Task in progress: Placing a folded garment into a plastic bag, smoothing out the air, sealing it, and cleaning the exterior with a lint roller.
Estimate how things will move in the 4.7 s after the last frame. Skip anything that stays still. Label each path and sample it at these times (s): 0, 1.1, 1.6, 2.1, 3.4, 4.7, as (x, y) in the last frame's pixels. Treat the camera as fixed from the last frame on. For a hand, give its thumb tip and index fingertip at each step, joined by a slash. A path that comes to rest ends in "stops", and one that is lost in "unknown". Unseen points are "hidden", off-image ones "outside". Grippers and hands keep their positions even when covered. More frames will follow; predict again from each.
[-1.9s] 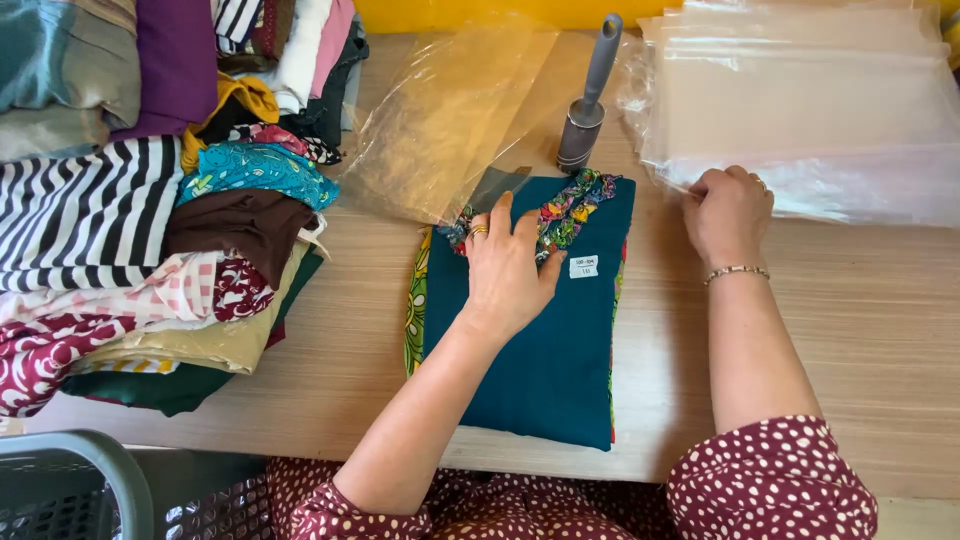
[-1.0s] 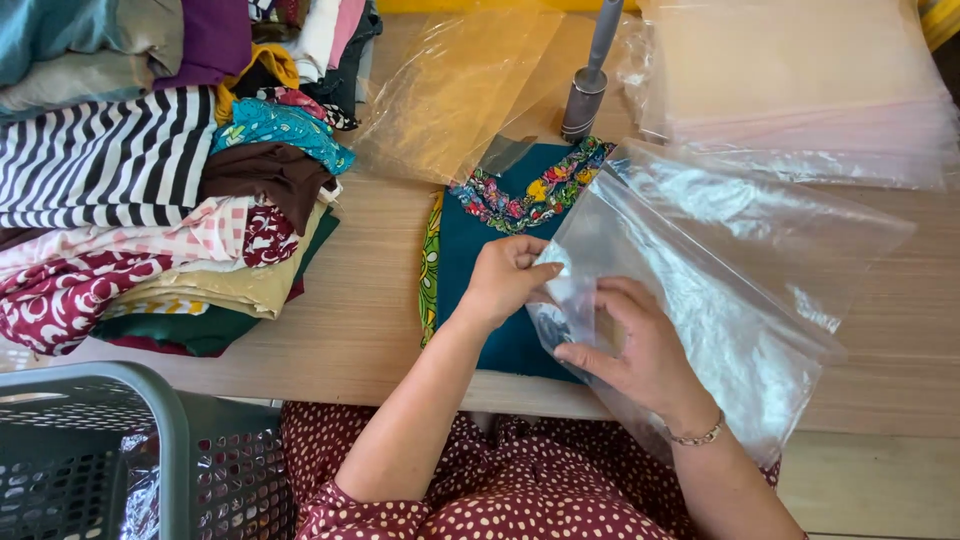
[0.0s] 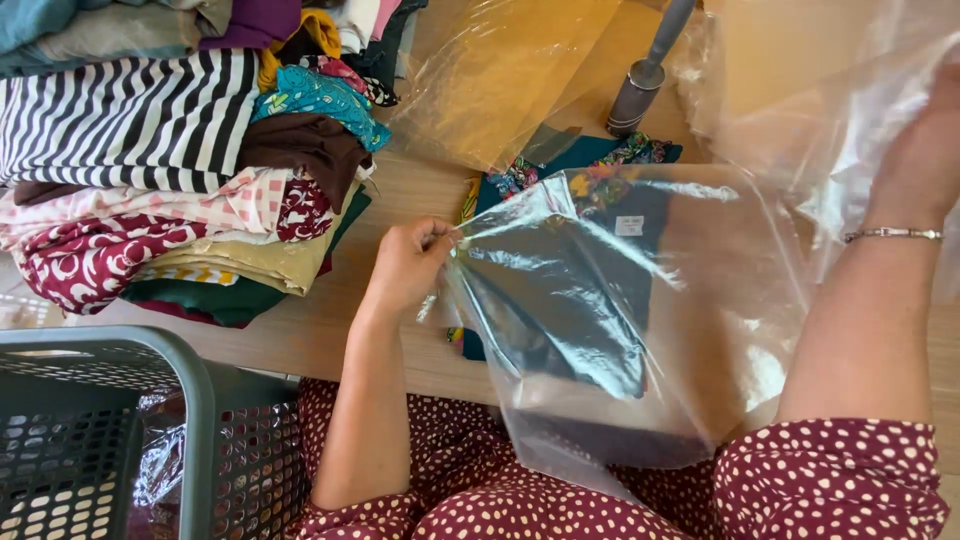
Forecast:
clear plastic zip bag: (622, 315) (554, 310) (537, 317) (515, 309) (463, 303) (463, 311)
clear plastic zip bag: hidden (836, 210) (858, 220) (832, 108) (874, 134) (874, 134)
left hand: (450, 240)/(459, 247) (496, 342)/(519, 238) (575, 303)/(546, 238) (553, 309)/(541, 239) (615, 302)/(599, 300) (502, 265)/(506, 258)

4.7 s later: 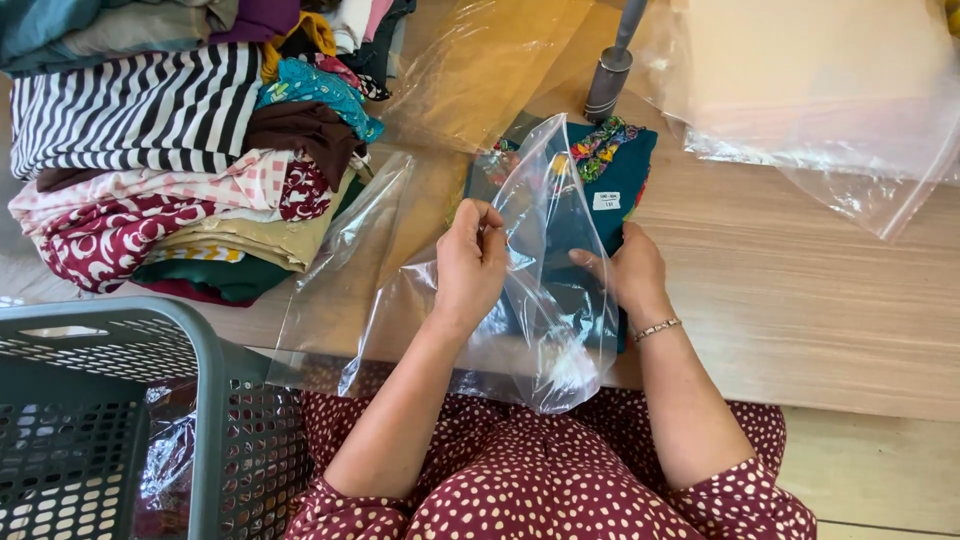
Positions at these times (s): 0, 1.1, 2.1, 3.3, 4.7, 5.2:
folded teal garment with floral trim: (567, 233) (704, 271) (700, 276) (731, 275) (692, 297) (694, 293)
clear plastic zip bag: (458, 278) (441, 277) (439, 263) (440, 266) (474, 256) (450, 255)
left hand: (492, 234)/(496, 226) (560, 245)/(547, 225) (549, 240)/(544, 212) (570, 241)/(569, 207) (615, 227)/(627, 202) (617, 205)/(593, 181)
right hand: (569, 254)/(614, 234) (736, 306)/(773, 312) (664, 216)/(720, 180) (704, 241)/(709, 199) (618, 259)/(621, 238) (593, 271)/(598, 260)

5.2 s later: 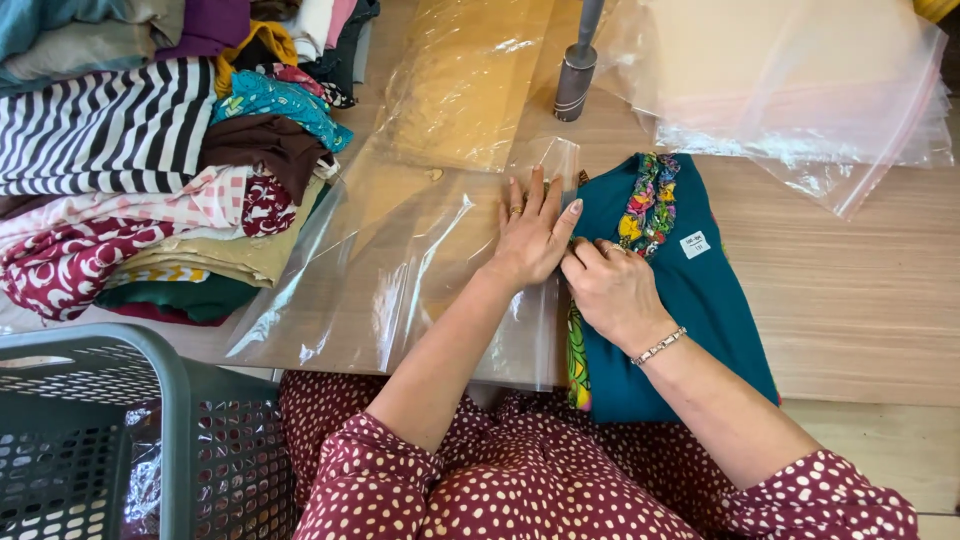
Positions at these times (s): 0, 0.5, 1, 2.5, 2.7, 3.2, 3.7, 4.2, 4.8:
folded teal garment with floral trim: (667, 288) (659, 262) (651, 256) (647, 255) (647, 256) (637, 259) (624, 265) (618, 273) (609, 293)
clear plastic zip bag: (420, 262) (436, 237) (432, 237) (431, 232) (432, 231) (430, 229) (435, 228) (435, 249) (442, 261)
left hand: (584, 204)/(562, 180) (611, 209)/(596, 182) (578, 274)/(551, 235) (587, 251)/(564, 215) (598, 261)/(563, 215) (593, 261)/(577, 205) (585, 214)/(589, 187) (565, 157)/(558, 133) (587, 154)/(584, 153)
right hand: (568, 271)/(572, 258) (596, 208)/(597, 207) (601, 351)/(607, 269) (563, 336)/(567, 299) (547, 339)/(557, 308) (615, 227)/(648, 168) (607, 187)/(643, 143) (561, 205)/(589, 163) (576, 202)/(585, 166)

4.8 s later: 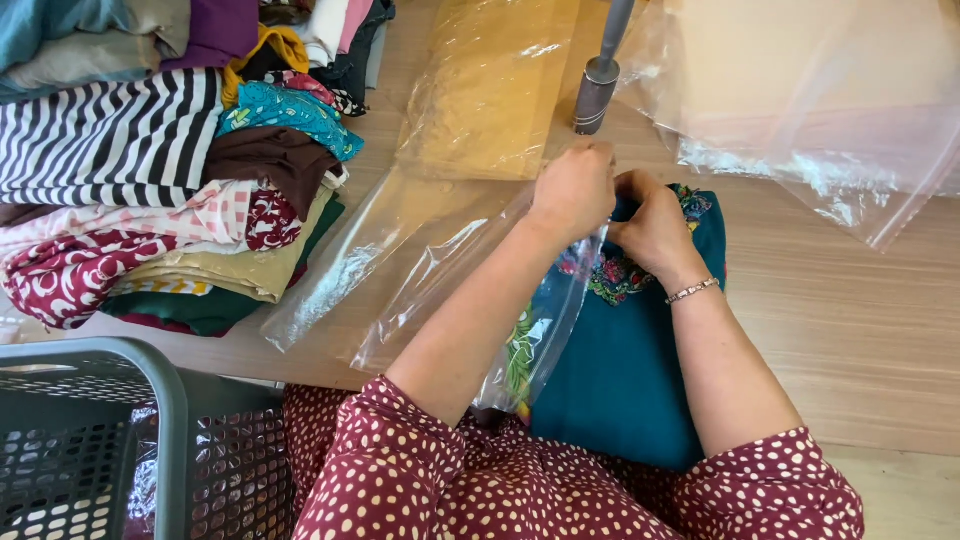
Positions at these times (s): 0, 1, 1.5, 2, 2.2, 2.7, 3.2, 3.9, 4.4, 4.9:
folded teal garment with floral trim: (622, 318) (639, 325) (640, 329) (645, 330) (641, 329) (642, 328) (644, 330) (644, 329) (678, 291) (665, 281)
clear plastic zip bag: (450, 278) (485, 270) (476, 260) (478, 261) (478, 265) (474, 259) (471, 259) (473, 249) (530, 193) (527, 199)
yellowish plastic packet: (492, 87) (492, 87) (470, 82) (459, 86) (474, 82) (471, 74) (483, 64) (496, 65) stops
left hand: (606, 173)/(603, 171) (557, 211)/(547, 194) (533, 184)/(506, 158) (516, 170)/(488, 150) (517, 167)/(489, 155) (450, 139)/(446, 132) (459, 150)/(456, 134) (461, 128)/(439, 90) (598, 240)/(595, 204) (545, 307)/(527, 287)
right hand: (592, 223)/(603, 184) (623, 233)/(640, 208) (626, 240)/(636, 214) (628, 239)/(635, 213) (627, 239)/(634, 213) (627, 242)/(633, 214) (630, 244)/(635, 216) (630, 242)/(640, 214) (687, 201)/(706, 173) (560, 375)/(580, 313)

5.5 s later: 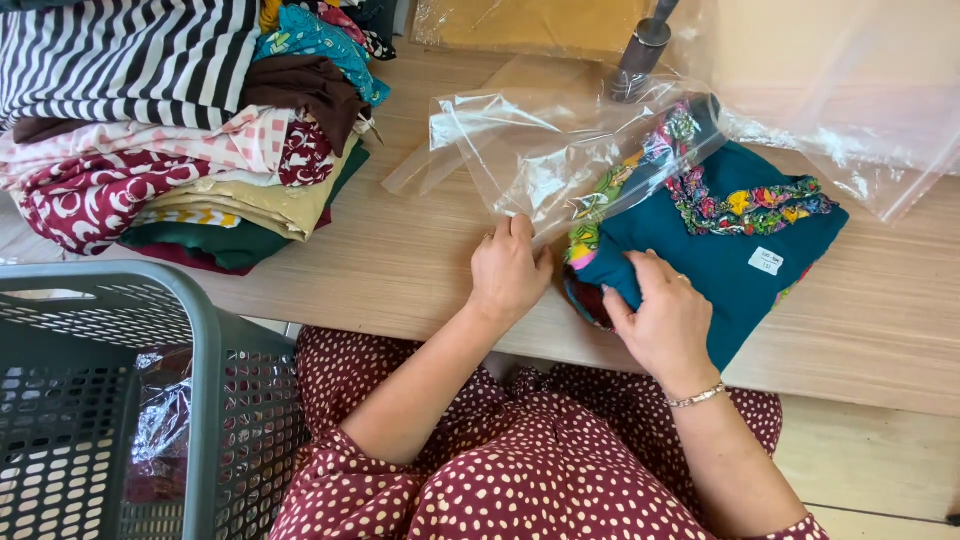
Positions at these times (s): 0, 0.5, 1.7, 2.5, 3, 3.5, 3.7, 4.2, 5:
folded teal garment with floral trim: (702, 233) (705, 234) (691, 234) (675, 247) (676, 242) (656, 257) (654, 255) (650, 260) (662, 267)
clear plastic zip bag: (555, 150) (553, 151) (549, 152) (544, 166) (539, 155) (527, 163) (523, 161) (534, 160) (535, 162)
left hand: (542, 254)/(525, 241) (543, 242)/(521, 236) (542, 251)/(534, 251) (594, 292)/(564, 285) (609, 288)/(609, 232) (641, 308)/(632, 233) (636, 307)/(630, 237) stops
right hand: (605, 294)/(624, 258) (609, 285)/(631, 252) (574, 269)/(581, 247) (662, 243)/(662, 218) (638, 225)/(652, 195) (711, 134)/(715, 127) (683, 126)/(688, 123) (706, 129)/(703, 144) (704, 143)/(700, 167)

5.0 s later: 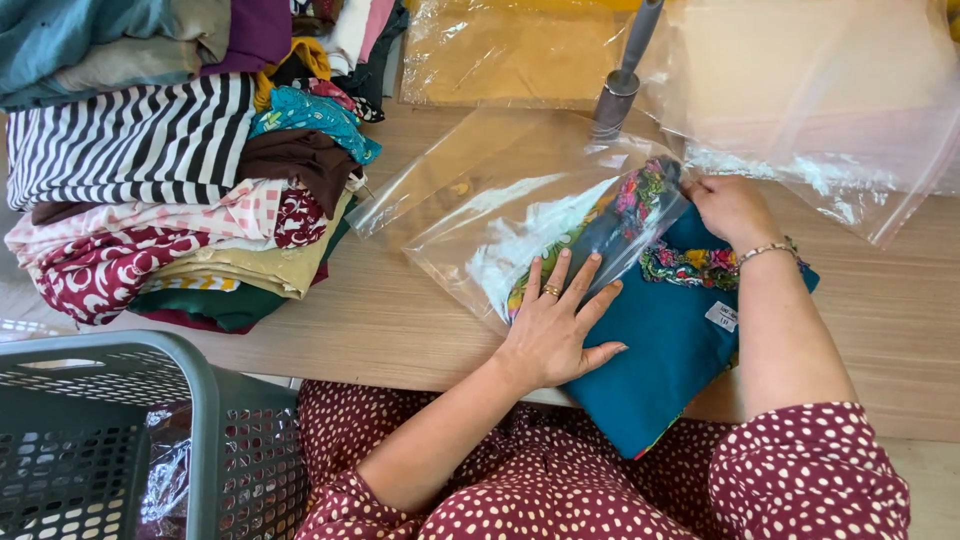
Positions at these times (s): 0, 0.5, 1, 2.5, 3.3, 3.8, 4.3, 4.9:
folded teal garment with floral trim: (657, 300) (648, 301) (643, 299) (652, 276) (655, 267) (650, 267) (632, 269) (630, 265)
clear plastic zip bag: (522, 207) (522, 204) (516, 213) (509, 213) (504, 192) (506, 191) (492, 210) (487, 205)
left hand: (625, 349)/(620, 281) (625, 293)/(603, 231) (640, 318)/(636, 260) (585, 322)/(564, 291) (523, 305)/(506, 300) (530, 304)/(521, 303) (540, 307)/(517, 280) (507, 285)/(498, 285)
right hand: (685, 179)/(685, 201) (679, 248)/(682, 219) (663, 228)/(704, 174) (606, 341)/(609, 311) (620, 303)/(622, 298) (598, 295)/(606, 289) (548, 317)/(563, 283) (543, 319)/(559, 284)

